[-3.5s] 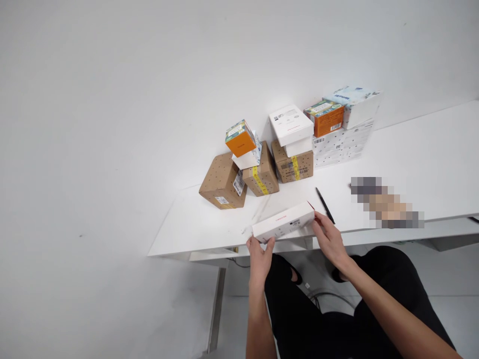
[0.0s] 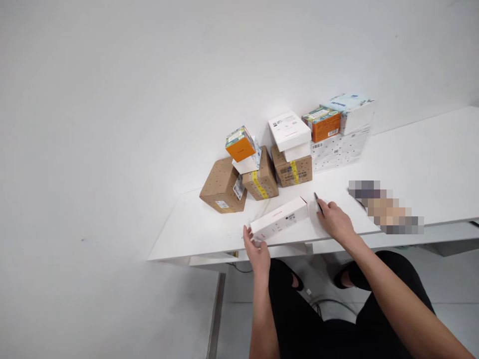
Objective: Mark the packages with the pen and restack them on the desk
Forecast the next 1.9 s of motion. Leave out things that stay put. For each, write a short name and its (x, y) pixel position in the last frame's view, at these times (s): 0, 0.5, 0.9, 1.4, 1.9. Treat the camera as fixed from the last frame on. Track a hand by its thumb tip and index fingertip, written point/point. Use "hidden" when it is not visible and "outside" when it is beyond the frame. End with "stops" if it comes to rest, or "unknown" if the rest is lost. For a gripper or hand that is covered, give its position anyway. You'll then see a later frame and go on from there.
black pen: (320, 205) (328, 210) (324, 197) (299, 188) (297, 189)
left hand: (260, 242)/(245, 227) (280, 233)/(283, 217) (283, 226)/(286, 212) stops
right hand: (320, 211)/(318, 200) (327, 210)/(326, 206) (311, 192)/(307, 190) (292, 193)/(292, 198) (290, 195)/(291, 198)

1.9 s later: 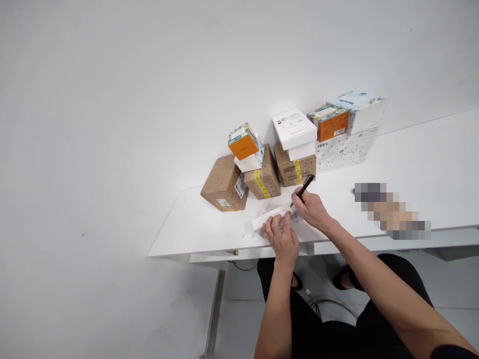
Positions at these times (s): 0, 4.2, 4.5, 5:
black pen: (303, 189) (342, 199) stops
smartphone with picture case: (391, 211) (375, 199) (374, 201) (378, 206)
left hand: (286, 227)/(288, 213) (287, 230)/(288, 214) (249, 213)/(234, 203) (232, 194)/(213, 187)
right hand: (294, 195)/(294, 198) (358, 205)/(364, 191) (350, 205)/(355, 193) (295, 218)/(288, 200)

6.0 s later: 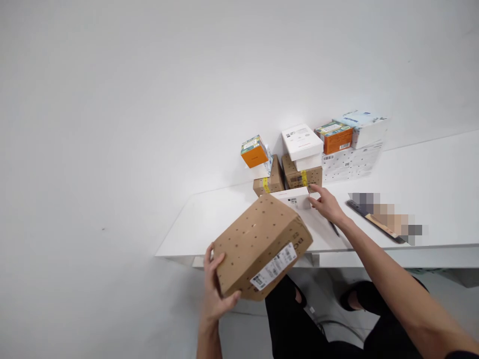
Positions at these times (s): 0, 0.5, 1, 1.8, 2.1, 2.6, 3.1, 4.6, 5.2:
brown BOPP cardboard box with shipping label: (261, 247) (290, 225) (291, 222) (305, 236) (306, 237) (307, 235) (306, 230) (314, 240) (312, 234)
left hand: (240, 287)/(224, 257) (264, 255)/(255, 226) (249, 242)/(250, 229) (250, 258)/(254, 244) (256, 254)/(260, 244) (264, 261)/(260, 245) (269, 262)/(266, 252) (267, 270)/(262, 256) (267, 268)/(260, 254)
right hand: (311, 197)/(309, 187) (337, 214)/(335, 206) (340, 214)/(326, 212) (362, 243)/(343, 234) (356, 243)/(343, 234) (360, 247)/(350, 231) (359, 248)/(350, 236) unknown

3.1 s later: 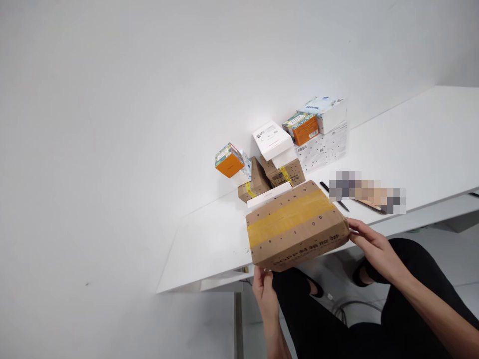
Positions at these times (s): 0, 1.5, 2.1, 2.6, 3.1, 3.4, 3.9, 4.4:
black pen: (335, 196) (335, 196) (335, 196) (329, 192) (318, 174) (300, 181) (299, 183) (340, 164)
brown BOPP cardboard box with shipping label: (297, 226) (308, 235) (303, 230) (304, 229) (305, 233) (304, 233) (305, 232) (306, 229)
left hand: (270, 269)/(266, 259) (268, 279)/(262, 265) (266, 278)/(257, 265) (298, 239)/(300, 230) (304, 230)/(304, 218) stops

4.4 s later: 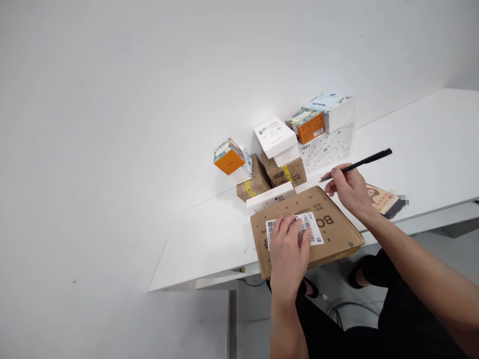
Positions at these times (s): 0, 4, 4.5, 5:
black pen: (357, 165) (332, 202) stops
smartphone with picture case: (376, 198) (419, 202) (380, 205) (385, 208)
right hand: (332, 169)/(329, 175) (440, 190)/(399, 182) (368, 207)/(368, 192) (356, 227)/(337, 218)

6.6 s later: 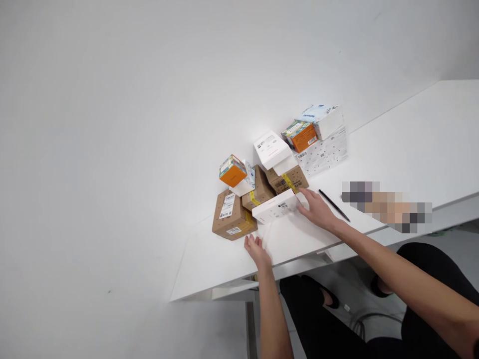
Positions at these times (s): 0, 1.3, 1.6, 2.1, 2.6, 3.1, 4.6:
slim white power bank box: (278, 207) (282, 243) (285, 246) (281, 241) (286, 239) (283, 237) (285, 234)
left hand: (250, 235)/(247, 235) (265, 237)/(259, 227) (268, 236)/(275, 227) (271, 237)/(276, 232) (275, 235)/(277, 227) (282, 239)/(275, 227) (280, 252)/(262, 236)
right hand: (299, 206)/(297, 192) (314, 241)/(318, 247) (314, 247)/(317, 254) (313, 246)/(310, 255) (319, 242)/(316, 234) (318, 242)/(315, 232) (317, 227)/(319, 219)

